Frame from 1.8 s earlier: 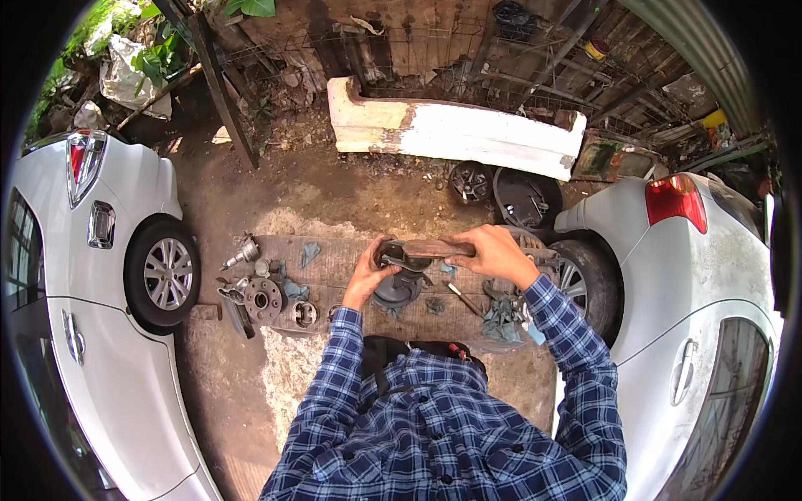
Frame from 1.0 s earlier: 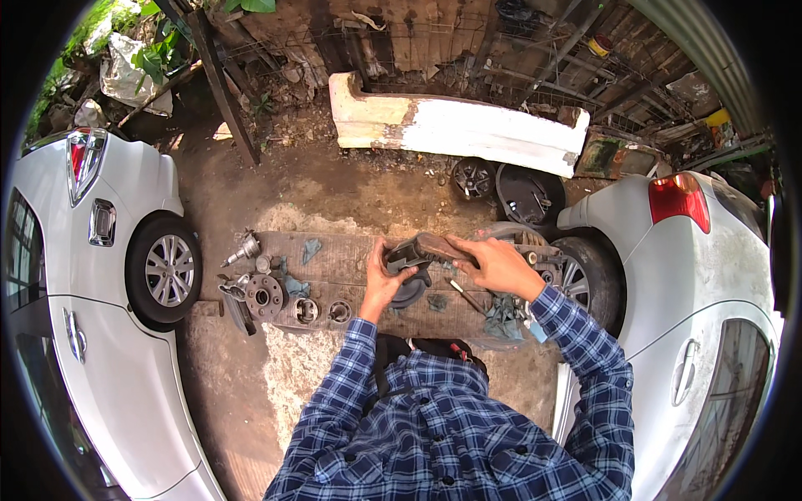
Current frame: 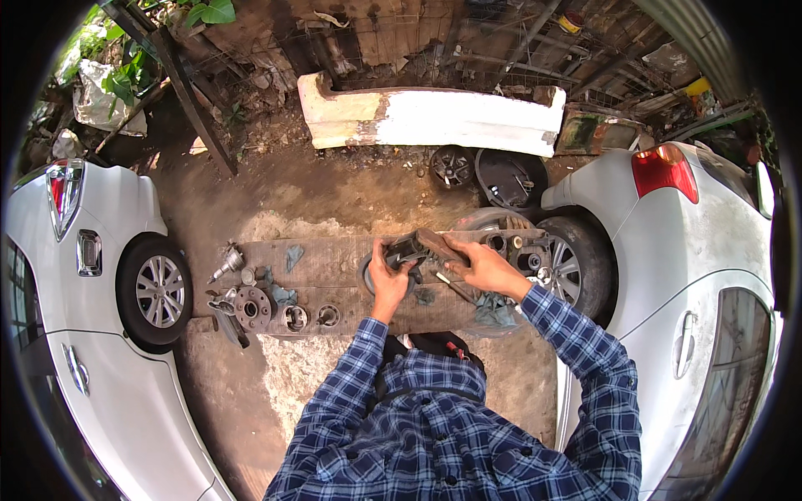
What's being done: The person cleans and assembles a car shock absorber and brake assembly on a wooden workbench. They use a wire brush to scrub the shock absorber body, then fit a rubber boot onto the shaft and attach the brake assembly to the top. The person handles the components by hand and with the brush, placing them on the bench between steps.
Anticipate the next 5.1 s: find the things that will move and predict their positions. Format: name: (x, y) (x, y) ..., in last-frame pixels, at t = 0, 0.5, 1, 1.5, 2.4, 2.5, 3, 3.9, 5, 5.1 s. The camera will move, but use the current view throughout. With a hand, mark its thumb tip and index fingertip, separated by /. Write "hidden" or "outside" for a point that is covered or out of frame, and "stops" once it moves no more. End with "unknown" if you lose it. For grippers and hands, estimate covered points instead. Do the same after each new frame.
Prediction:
black shock absorber strut: (400, 257) (393, 271) (394, 254) (397, 273) (382, 277) (383, 275) (361, 278) (360, 255) (434, 236) (446, 230)
wooden-handled wire brush: (449, 253) (441, 260) (439, 249) (446, 260) (423, 284) (422, 285) (405, 296) (422, 282) (471, 189) (498, 186)
left hand: (414, 263)/(396, 242) (399, 275)/(409, 236) (411, 257)/(393, 241) (402, 277)/(412, 243) (381, 281)/(365, 237) (380, 282)/(367, 237) (356, 279)/(324, 256) (319, 265)/(292, 248) (328, 258)/(332, 250) (334, 260)/(339, 255)
right hand: (447, 266)/(443, 233) (458, 254)/(421, 256) (441, 264)/(437, 234) (457, 252)/(423, 263) (410, 275)/(416, 277) (407, 277)/(414, 279) (387, 275)/(397, 281) (431, 256)/(415, 259) (424, 218)/(461, 180) (445, 208)/(477, 182)

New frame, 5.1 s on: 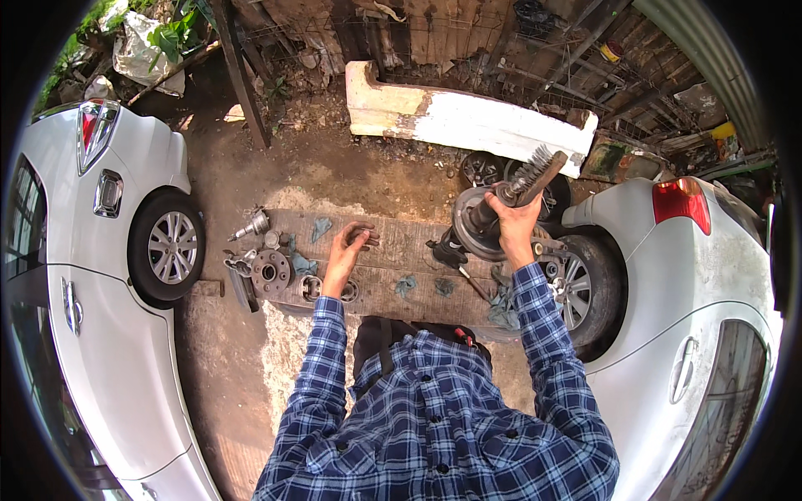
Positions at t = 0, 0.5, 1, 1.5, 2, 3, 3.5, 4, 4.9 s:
black shock absorber strut: (482, 217) (458, 237) (455, 245) (450, 246) (435, 242) (428, 248) (457, 266) (435, 233) (402, 240)
wooden-handled wire brush: (535, 183) (492, 199) (487, 203) (500, 240) (485, 226) (465, 214) (487, 228) (502, 249) (479, 228)
left hand: (368, 231)/(373, 228) (369, 232)/(374, 230) (454, 269)/(444, 224) (442, 257)/(429, 219) (434, 258)/(422, 232) (393, 247)/(403, 244) (440, 209)/(452, 217) (434, 199)/(408, 180) (403, 251)/(399, 190)
right hand: (485, 196)/(516, 177) (461, 213)/(490, 191) (453, 223)/(477, 200) (478, 250)/(490, 241) (459, 242)/(476, 224) (444, 235)/(458, 204) (487, 249)/(482, 207) (499, 264)/(507, 233) (487, 244)/(491, 220)

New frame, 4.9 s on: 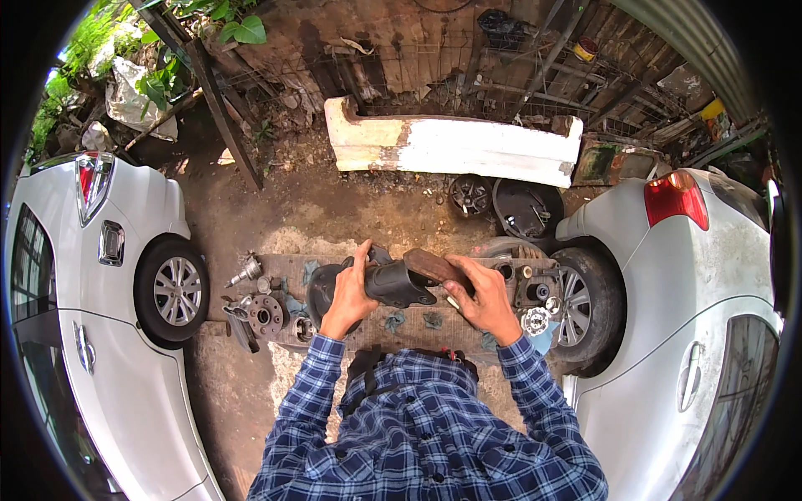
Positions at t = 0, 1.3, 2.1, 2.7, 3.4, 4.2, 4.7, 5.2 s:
black shock absorber strut: (373, 284) (366, 282) (360, 285) (345, 278) (346, 270) (361, 279) (362, 281) (356, 287)
wooden-handled wire brush: (441, 271) (471, 253) (426, 253) (425, 276) (419, 263) (446, 260) (445, 249) (429, 255)
left hand: (377, 294)/(365, 238) (372, 290)/(356, 237) (368, 294)/(346, 241) (354, 287)/(338, 231) (359, 275)/(326, 224) (378, 289)/(361, 226) (371, 290)/(368, 224) (370, 301)/(382, 238)
right hand: (450, 285)/(454, 260) (468, 266)/(471, 246) (432, 277)/(441, 256) (417, 282)/(431, 266) (413, 273)/(425, 254) (464, 263)/(453, 238) (457, 257)/(452, 235) (450, 262)/(433, 232)

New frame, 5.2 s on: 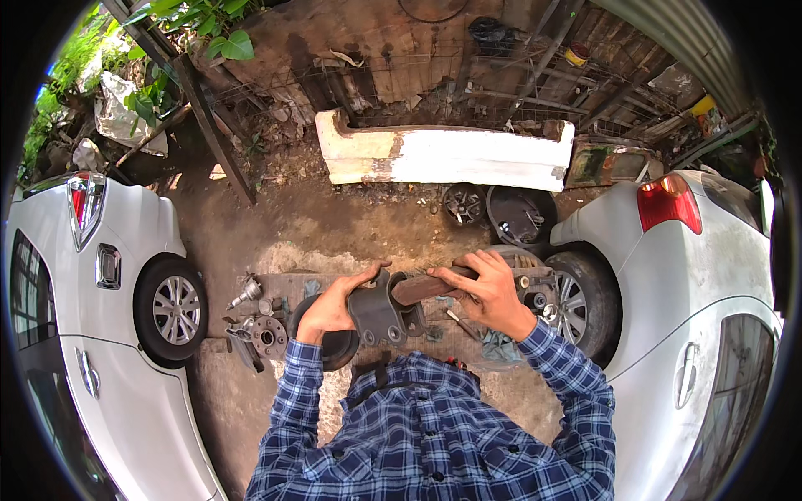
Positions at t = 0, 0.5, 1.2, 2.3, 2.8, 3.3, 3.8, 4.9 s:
black shock absorber strut: (361, 314) (363, 286) (356, 297) (362, 284) (356, 292) (382, 289) (393, 301) (408, 298)
wooden-handled wire brush: (432, 286) (444, 279) (422, 266) (443, 269) (441, 239) (440, 254) (431, 264) (441, 279)
left hand: (375, 327)/(383, 265) (370, 291)/(358, 228) (372, 307)/(383, 253) (358, 296)/(373, 244) (367, 301)/(375, 255) (397, 298)/(395, 245) (408, 305)/(401, 268) (423, 303)/(420, 259)
right hand: (452, 289)/(435, 264) (446, 296)/(446, 265) (445, 285)/(427, 253) (448, 291)/(445, 265) (442, 255)/(442, 223) (414, 277)/(434, 244) (412, 291)/(425, 260) (421, 297)/(437, 273)

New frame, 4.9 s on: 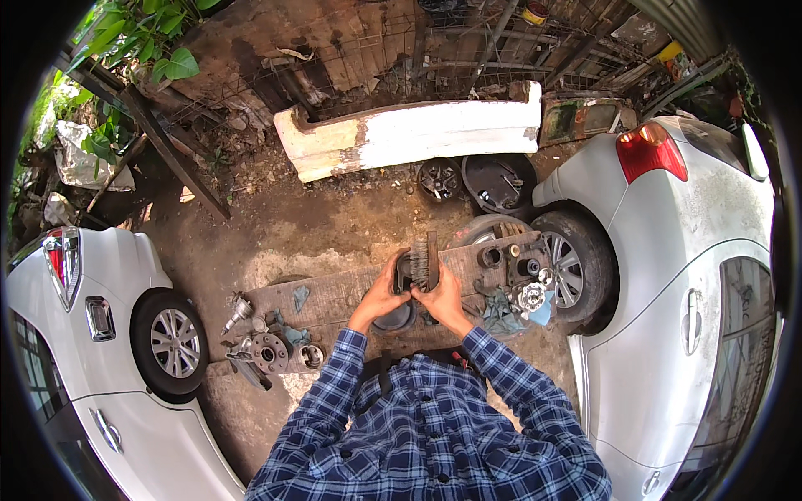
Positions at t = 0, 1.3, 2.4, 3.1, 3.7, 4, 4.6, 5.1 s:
wooden-handled wire brush: (430, 266) (432, 268) (448, 285) (453, 281) (439, 298) (434, 275) (426, 282) (426, 276)
left hand: (416, 294)/(405, 248) (406, 293)/(385, 261) (416, 293)/(430, 274) (414, 287)/(422, 262) (402, 282)/(404, 256) (398, 285)/(401, 261) (389, 275)/(400, 248) (400, 273)/(407, 255)
right hand: (413, 288)/(425, 260) (440, 280)/(434, 258) (462, 292)/(447, 276) (458, 292)/(453, 269) (427, 299)/(432, 280) (438, 290)/(440, 267) (434, 295)/(432, 275) (444, 283)/(425, 268)

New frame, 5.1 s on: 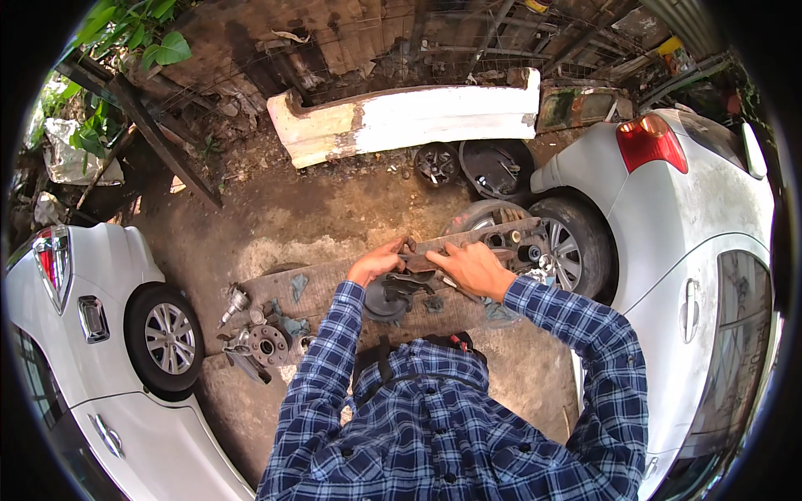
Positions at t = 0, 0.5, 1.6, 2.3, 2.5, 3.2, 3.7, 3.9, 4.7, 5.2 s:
black shock absorber strut: (395, 287) (389, 283) (400, 280) (400, 287) (401, 282) (391, 283) (395, 283) (396, 285) (397, 274) (408, 273)
wooden-handled wire brush: (432, 262) (423, 264) (441, 260) (439, 265) (437, 263) (429, 257) (425, 258) (426, 251) (448, 277) (463, 267)
left hand: (403, 259)/(409, 241) (386, 264)/(399, 245) (405, 258)/(413, 238) (407, 266)/(419, 248) (401, 261)/(404, 236) (391, 261)/(407, 245) (392, 271)/(385, 250) (395, 274)/(394, 253) (393, 269)/(386, 248) (406, 273)/(402, 250)
right hand: (451, 269)/(432, 254) (445, 276)/(430, 253) (457, 272)/(450, 251) (456, 274)/(440, 257) (452, 280)/(446, 256) (446, 264)/(428, 248) (442, 271)/(432, 248) (446, 261)/(430, 242) (439, 258)/(448, 256) (454, 251)/(463, 240)

